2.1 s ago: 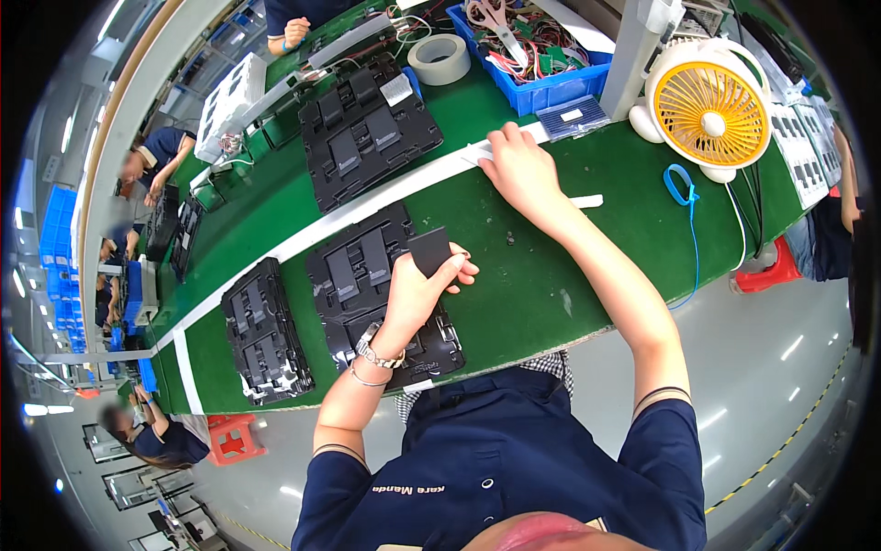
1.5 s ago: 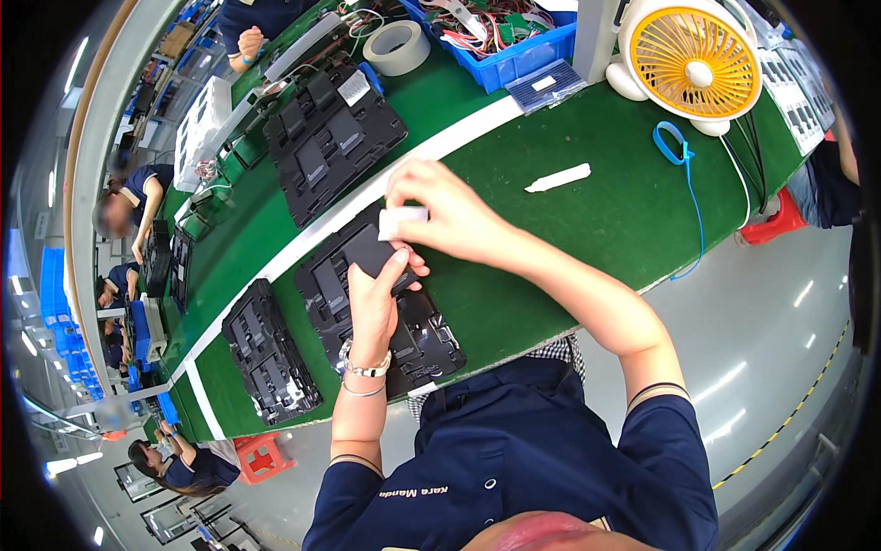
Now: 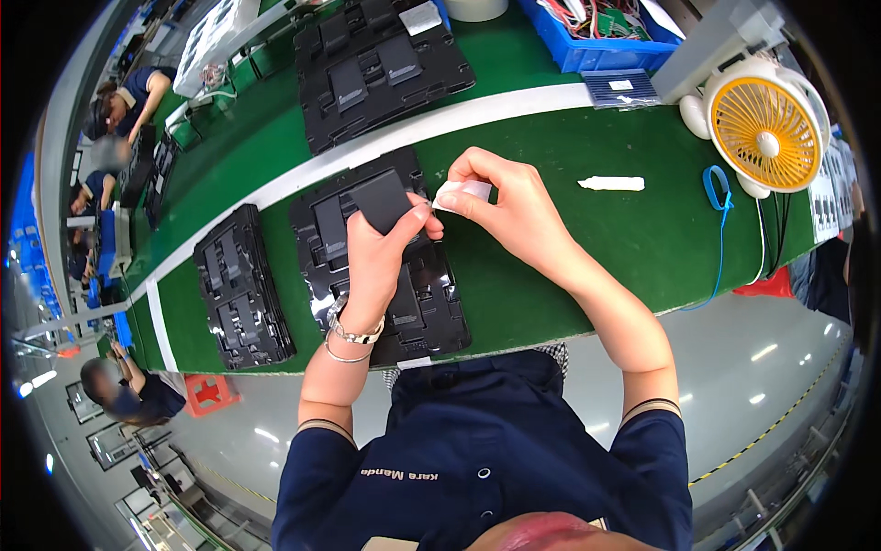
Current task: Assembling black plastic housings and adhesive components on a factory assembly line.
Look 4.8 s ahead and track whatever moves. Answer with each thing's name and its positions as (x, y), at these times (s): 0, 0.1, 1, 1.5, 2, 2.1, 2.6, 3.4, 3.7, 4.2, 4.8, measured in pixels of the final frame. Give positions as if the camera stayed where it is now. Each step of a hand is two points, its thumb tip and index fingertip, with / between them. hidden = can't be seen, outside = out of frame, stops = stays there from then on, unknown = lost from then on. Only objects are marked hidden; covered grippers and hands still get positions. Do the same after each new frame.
small white adhesive backing sheet: (463, 193) (455, 200) (459, 209) (476, 204) (454, 211) (451, 206) (468, 184) (471, 186) (452, 223) (447, 194) (489, 217)
flat black battery: (384, 204) (389, 209) (395, 218) (383, 211) (389, 220) (382, 218) (383, 210) (386, 213) (390, 216) (389, 221) (381, 210)
left hand: (423, 208)/(428, 209) (427, 213)/(432, 215) (430, 221)/(436, 220) (423, 216)/(434, 217) (430, 224)/(434, 226) (427, 223)/(433, 224) (425, 212)/(433, 215) (430, 221)/(440, 223) (431, 224)/(438, 227) (431, 225)/(438, 227) (427, 213)/(435, 212)
right hand: (442, 199)/(459, 192) (437, 206)/(455, 199) (442, 213)/(462, 204) (456, 205)/(481, 197) (437, 208)/(462, 182) (442, 216)/(463, 192) (454, 203)/(474, 189) (454, 205)/(473, 198) (444, 212)/(461, 212) (435, 211)/(457, 198) (466, 204)/(484, 198)

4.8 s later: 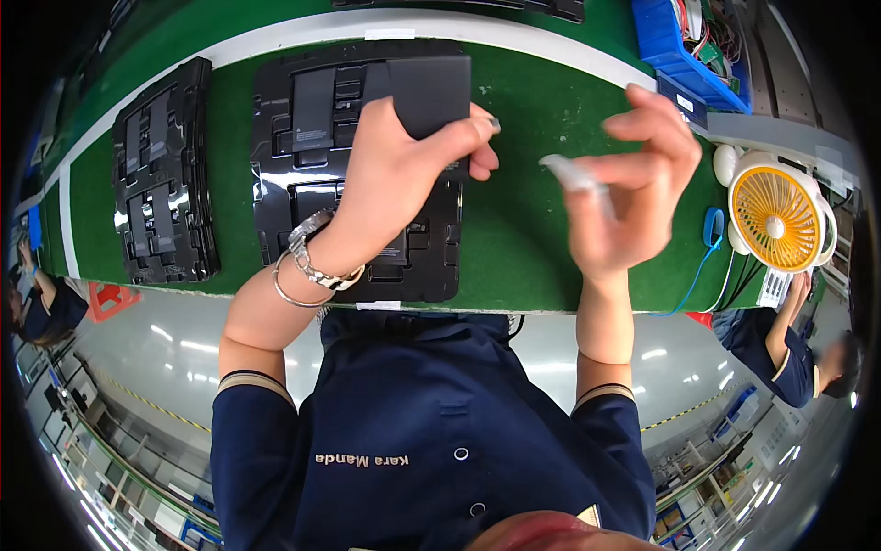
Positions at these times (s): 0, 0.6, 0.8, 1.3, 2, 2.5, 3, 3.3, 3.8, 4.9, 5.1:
small white adhesive backing sheet: (574, 176) (522, 156) (599, 136) (632, 137) (391, 167) (391, 152) (526, 133) (510, 150) (462, 160) (468, 159) (506, 205)
flat black battery: (429, 105) (446, 114) (429, 104) (430, 110) (297, 200) (312, 245) (303, 205) stops
flat black battery: hidden hidden hidden hidden (381, 239) (381, 239) (368, 175) (382, 174) (383, 174) (373, 172) (377, 167)
left hand: (488, 134)/(491, 135) (492, 143)/(495, 148) (478, 128)/(486, 133) (490, 143)/(493, 146) (318, 191)/(323, 163) (323, 197)/(339, 182) (406, 193)/(428, 171) (430, 199)/(439, 192) (431, 193)/(436, 195) (429, 181)/(436, 179) (427, 176)/(439, 174)
right hand: (547, 147)/(579, 154) (507, 145)/(536, 149) (545, 137)/(569, 129) (577, 124)/(597, 125) (425, 249)/(407, 157) (416, 201)/(380, 166) (480, 157)/(497, 128) (465, 176)/(477, 150) (439, 184)/(462, 182) (445, 179)/(473, 173) (477, 177)/(508, 183)

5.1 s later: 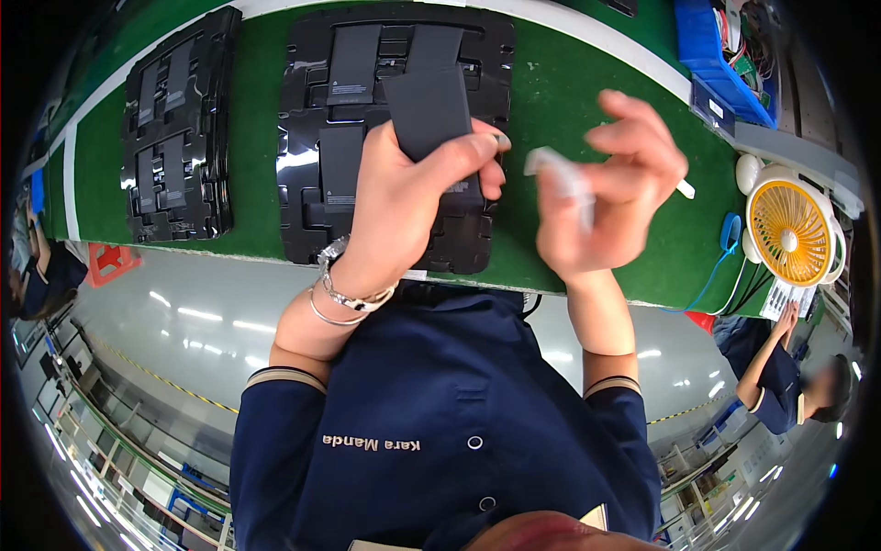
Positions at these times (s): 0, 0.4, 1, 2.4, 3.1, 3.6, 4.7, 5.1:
small white adhesive backing sheet: (562, 179) (511, 162) (586, 28) (401, 206) (581, 60) (534, 82) (544, 102) (566, 206)
flat black battery: (432, 124) (425, 131) (421, 163) hidden (428, 196) stops
flat black battery: (434, 50) (434, 50) (434, 50) (474, 72) (457, 66) (460, 71) stops
left hand: (482, 140)/(492, 141) (480, 146)/(492, 149) (456, 177)/(470, 176) (437, 86)/(475, 96) (496, 80)/(500, 78) (505, 100)/(502, 106) (507, 107)/(507, 112) (509, 96)/(509, 106)
right hand: (534, 148)/(567, 157) (506, 150)/(535, 156) (536, 92)/(576, 41) (472, 196)/(443, 176) (564, 93)/(573, 74) (514, 102)/(522, 97) (526, 117)/(546, 123) (554, 157)/(580, 174)

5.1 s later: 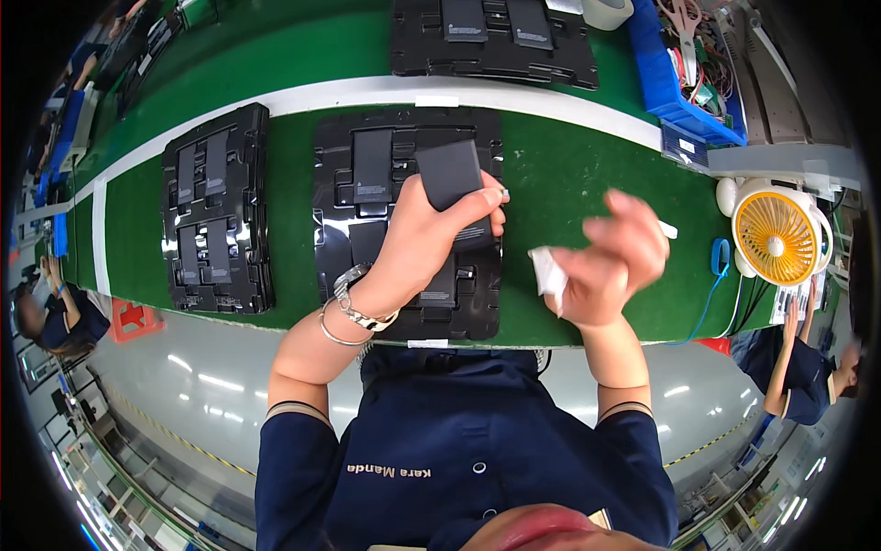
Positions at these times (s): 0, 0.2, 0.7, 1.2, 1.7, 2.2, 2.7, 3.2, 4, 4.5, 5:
small white adhesive backing sheet: (548, 275) (529, 186) (527, 190) (558, 178) (546, 169) (555, 170) (577, 174) (545, 184) (530, 281) (514, 205) (511, 202)
flat black battery: (453, 185) (464, 212) (453, 186) (434, 159) (438, 147) stops
flat black battery: (372, 165) (372, 165) (372, 165) (372, 165) (373, 170) (367, 149) (448, 199) (452, 189) (435, 190) (445, 196) (441, 207)
left hand: (495, 192)/(497, 198) (496, 211)/(489, 205) (496, 198)/(496, 201) (440, 152)/(425, 127) (374, 191)/(377, 154) (355, 155)/(353, 122) (477, 195)/(489, 189) (489, 202)/(494, 196) (478, 201)/(483, 199) (490, 217)/(488, 215) (482, 219)/(482, 217)
right hand: (534, 238)/(555, 248) (507, 205)/(523, 204) (503, 208)/(532, 209) (547, 179)/(565, 182) (539, 176)/(556, 175) (544, 178)/(561, 177) (553, 191)/(555, 169) (527, 199)/(533, 183) (519, 248)/(537, 247) (492, 215)/(518, 207) (495, 213)/(519, 213)

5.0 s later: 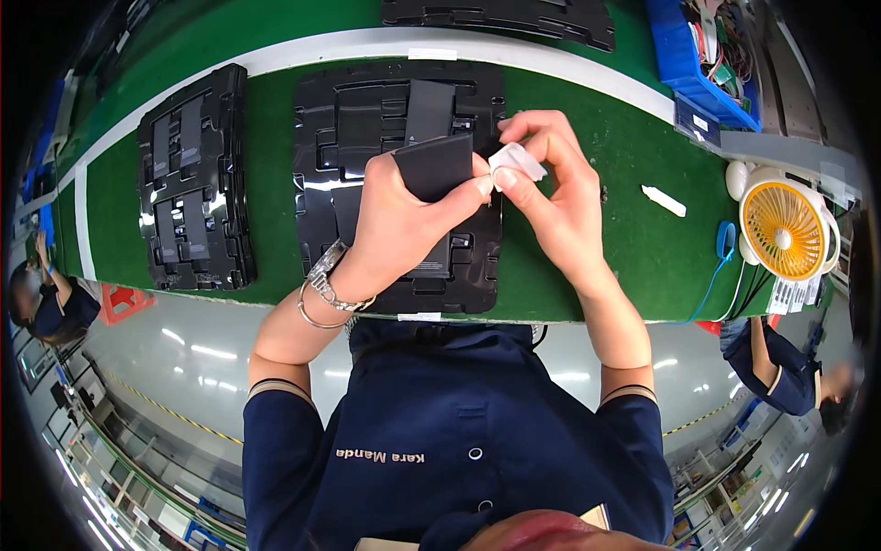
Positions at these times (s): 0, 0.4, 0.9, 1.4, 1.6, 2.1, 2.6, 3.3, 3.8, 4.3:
small white adhesive backing sheet: (516, 164) (521, 160) (554, 152) (550, 185) (569, 138) (508, 155) (533, 137) (516, 194) (520, 95) (516, 94)
right hand: (497, 176)/(524, 176) (502, 172)/(527, 173) (526, 165)/(547, 166) (529, 165)/(553, 172) (541, 147)/(551, 131) (496, 173)/(507, 170) (520, 159)/(517, 139) (514, 182)/(533, 180) (502, 171)/(515, 109) (500, 174)/(515, 104)

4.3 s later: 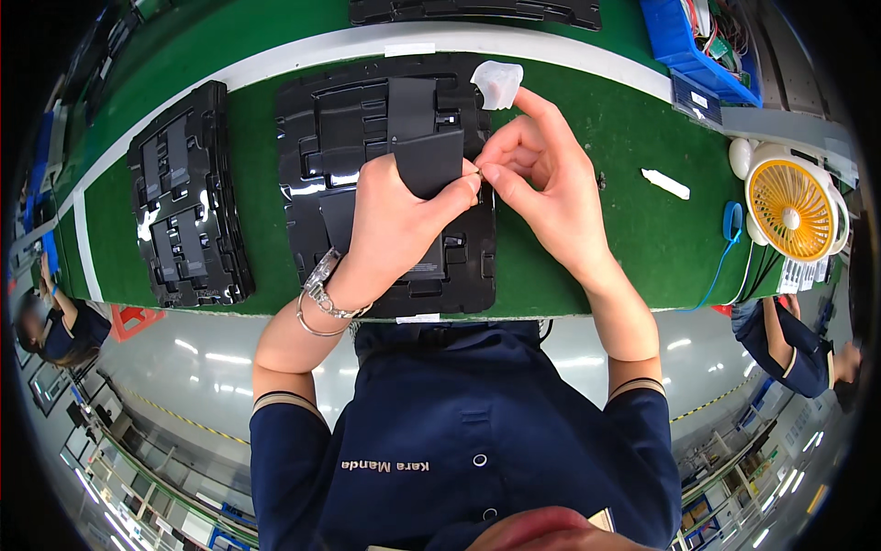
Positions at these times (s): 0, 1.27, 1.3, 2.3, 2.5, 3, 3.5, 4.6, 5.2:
small white adhesive backing sheet: (497, 84) (516, 147) (533, 134) (444, 161) (437, 168) (448, 177) (446, 177) (445, 167) (445, 165)
flat black battery: (428, 164) (417, 161) (409, 154) (379, 177) (364, 181) (348, 183) (350, 184) (344, 179) (340, 177)
left hand: (472, 182)/(470, 179) (469, 175)/(468, 176) (465, 172)/(465, 174) (428, 179)/(423, 176) (418, 185)/(404, 178) (401, 188)/(380, 163) (403, 189)/(379, 161) (395, 183)/(373, 161) (389, 183)/(366, 157)
right hand: (488, 170)/(498, 94) (500, 161)/(518, 150) (506, 157)/(524, 146) (454, 181)/(468, 167) (455, 184)/(471, 176) (467, 180)/(489, 174) (463, 183)/(489, 173) (459, 179)/(489, 163) (459, 180)/(489, 165)

